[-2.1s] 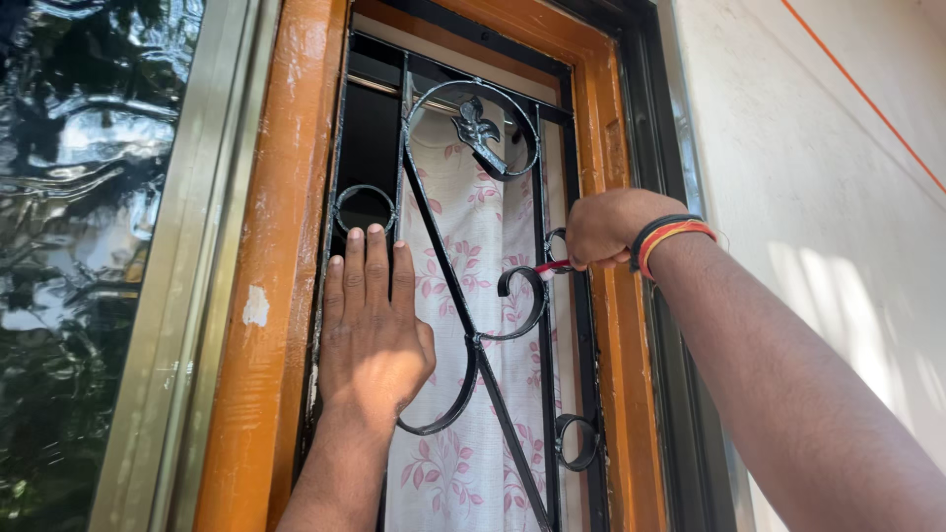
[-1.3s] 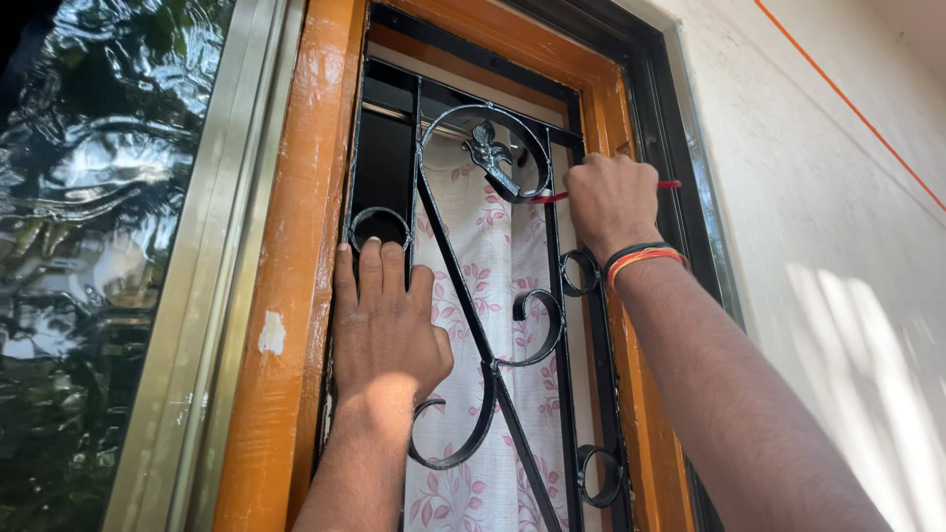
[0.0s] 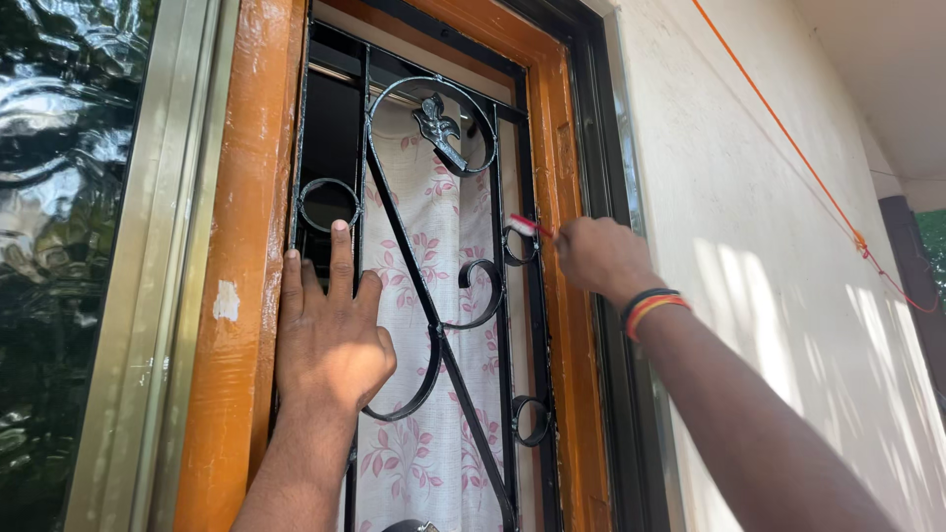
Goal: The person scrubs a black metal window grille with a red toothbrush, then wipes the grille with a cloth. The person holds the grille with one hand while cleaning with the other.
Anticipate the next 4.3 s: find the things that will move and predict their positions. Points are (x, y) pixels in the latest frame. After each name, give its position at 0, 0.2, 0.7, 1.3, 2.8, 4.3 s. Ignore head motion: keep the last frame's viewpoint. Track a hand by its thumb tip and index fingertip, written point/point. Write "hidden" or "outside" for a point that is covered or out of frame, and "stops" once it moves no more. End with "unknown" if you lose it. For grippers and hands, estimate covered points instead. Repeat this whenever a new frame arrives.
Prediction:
red toothbrush: (541, 232) (519, 231) (521, 219) (542, 228) (556, 229) (521, 224)
left hand: (366, 322)/(367, 269) (369, 328)/(369, 278) (375, 332)/(375, 291) (368, 327)/(366, 256) (382, 325)/(354, 241) (377, 326)/(347, 246)
right hand: (562, 240)/(564, 248) (536, 244)/(537, 249) (542, 237)/(549, 237) (567, 237)/(580, 240) (583, 240)/(593, 243) (544, 235)/(552, 239)

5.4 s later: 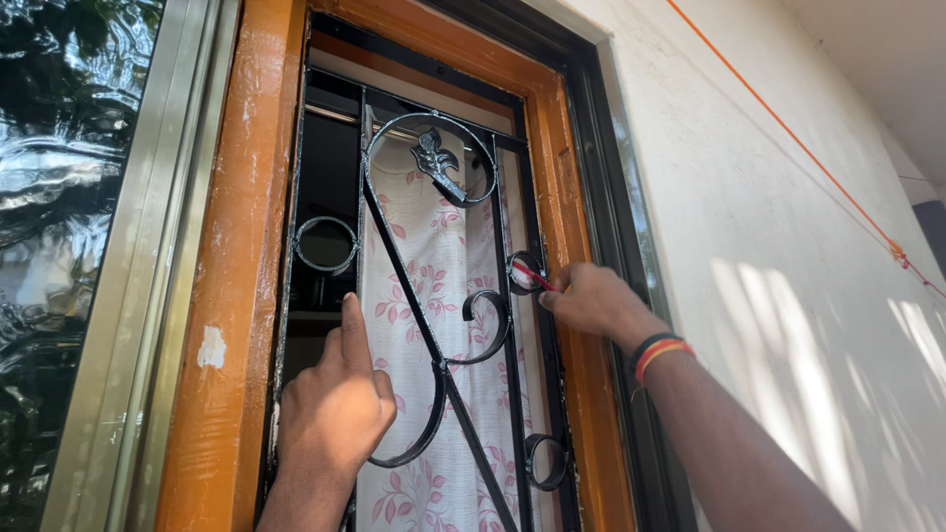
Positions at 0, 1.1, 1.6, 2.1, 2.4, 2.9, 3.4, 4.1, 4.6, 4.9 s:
right hand: (549, 295)/(565, 297) (546, 293)/(546, 289) (555, 294)/(558, 291) (568, 298)/(580, 301) (564, 297)/(569, 295) (562, 295)/(562, 303) (562, 264)/(566, 263) (545, 272)/(559, 270) (541, 269)/(553, 270) (537, 274)/(556, 274)

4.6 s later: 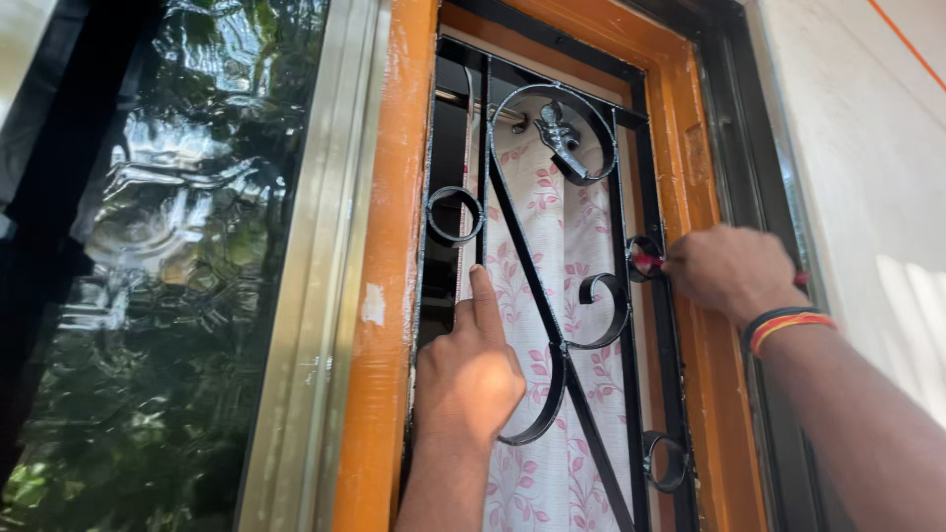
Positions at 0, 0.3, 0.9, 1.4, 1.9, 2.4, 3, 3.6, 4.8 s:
red toothbrush: (655, 262) (659, 251) (662, 251) (666, 269) (663, 284) (662, 295) (667, 290) (665, 289) (668, 296)
left hand: (491, 342)/(468, 268) (487, 348)/(463, 272) (486, 346)/(464, 276) (526, 332)/(530, 270) (562, 295)/(536, 275) (565, 299)/(551, 237) (568, 321)/(538, 311) (561, 327)/(538, 323) (552, 334)/(496, 268)
right hand: (668, 260)/(679, 261) (665, 264)/(683, 266) (677, 261)/(695, 262) (679, 277)/(703, 280) (697, 306)/(707, 311) (688, 318)/(703, 319) (684, 305)/(696, 317) (685, 306)/(703, 321) (680, 315)/(692, 324)

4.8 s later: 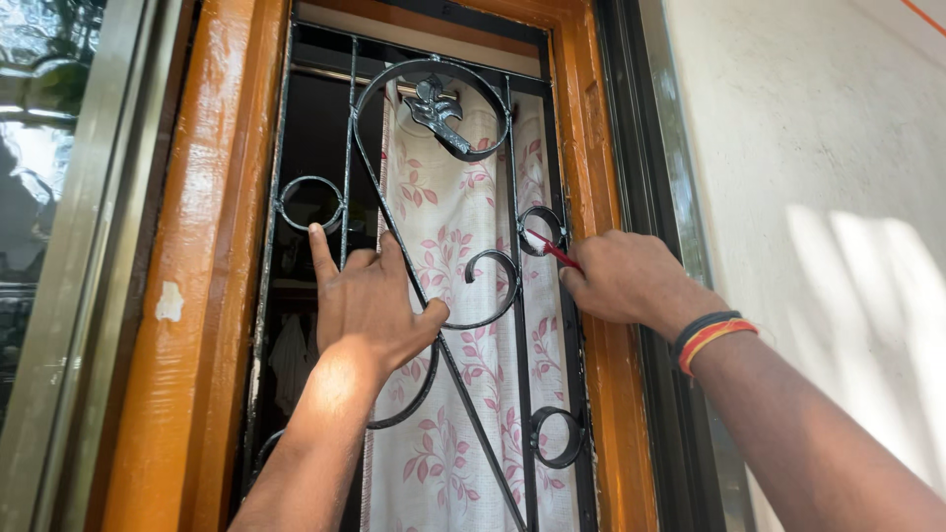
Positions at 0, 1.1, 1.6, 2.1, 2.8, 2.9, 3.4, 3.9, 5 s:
red toothbrush: (559, 254) (559, 216) (538, 221) (561, 213) (560, 223) (561, 233) (560, 234) (567, 218) (541, 244)
left hand: (431, 305)/(373, 244) (349, 245)/(334, 174) (353, 246)/(333, 171) (345, 246)/(333, 177) (354, 248)/(339, 175) (354, 249)/(339, 175) (351, 249)/(337, 179) (347, 252)/(333, 180) (339, 254)/(325, 181)
right hand: (568, 272)/(590, 281) (589, 216)/(604, 226) (576, 223)/(579, 231) (581, 217)/(611, 212) (583, 219)/(611, 226) (590, 219)/(610, 227) (580, 225)/(615, 219) (589, 234)/(637, 231) (586, 267)/(562, 241)

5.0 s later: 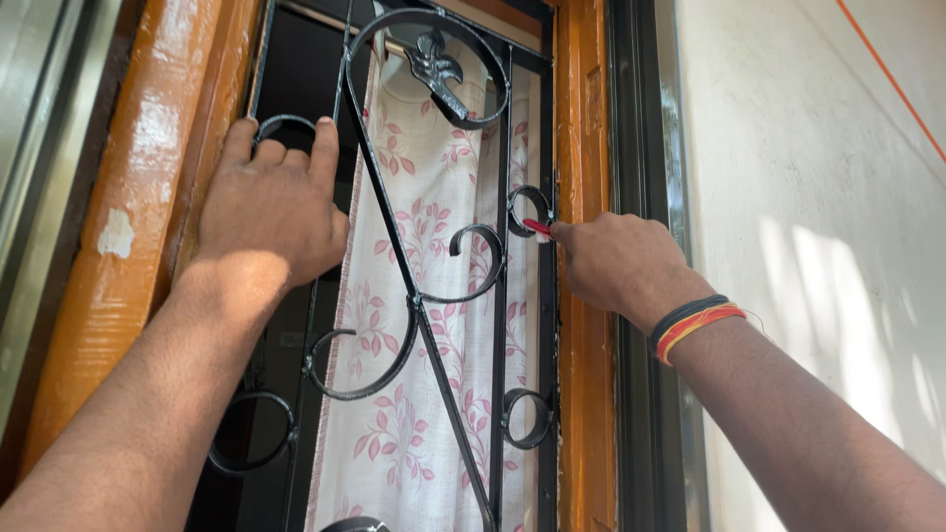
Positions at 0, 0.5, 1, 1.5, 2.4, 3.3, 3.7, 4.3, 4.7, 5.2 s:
red toothbrush: (541, 228) (541, 235) (536, 227) (550, 234) (540, 221) (565, 213) (553, 211) (556, 207) (566, 206) (570, 231)
left hand: (326, 207)/(319, 122) (335, 211)/(325, 130) (326, 205)/(320, 123) (326, 216)/(320, 125) (469, 333)/(444, 313) (471, 323)/(460, 319) stops
right hand: (585, 257)/(561, 228) (581, 264)/(562, 241) (568, 262)/(554, 233) (584, 272)/(568, 241) (561, 241)/(556, 232) (590, 215)/(585, 218) (577, 220)/(584, 221) (582, 221)/(588, 226) (606, 218)/(610, 230) (603, 240)/(611, 244)

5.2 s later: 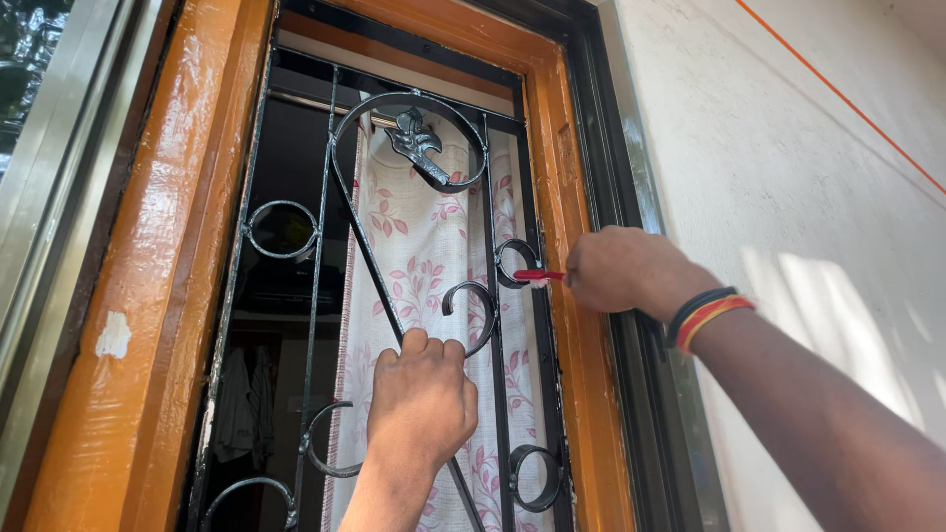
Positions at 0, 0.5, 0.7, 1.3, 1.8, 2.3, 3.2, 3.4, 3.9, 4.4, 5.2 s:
red toothbrush: (548, 275) (516, 247) (514, 254) (530, 248) (538, 249) (542, 273) (520, 251) (523, 254) (509, 255) (541, 256) (552, 257)
right hand: (581, 282)/(590, 284) (541, 238)/(552, 247) (531, 250)/(533, 242) (558, 240)/(558, 229) (566, 256)/(590, 252) (561, 287)/(608, 293) (529, 255)/(568, 257) (530, 252)/(564, 251) (547, 265)/(556, 270) (581, 257)/(580, 243) (580, 285)/(585, 282)

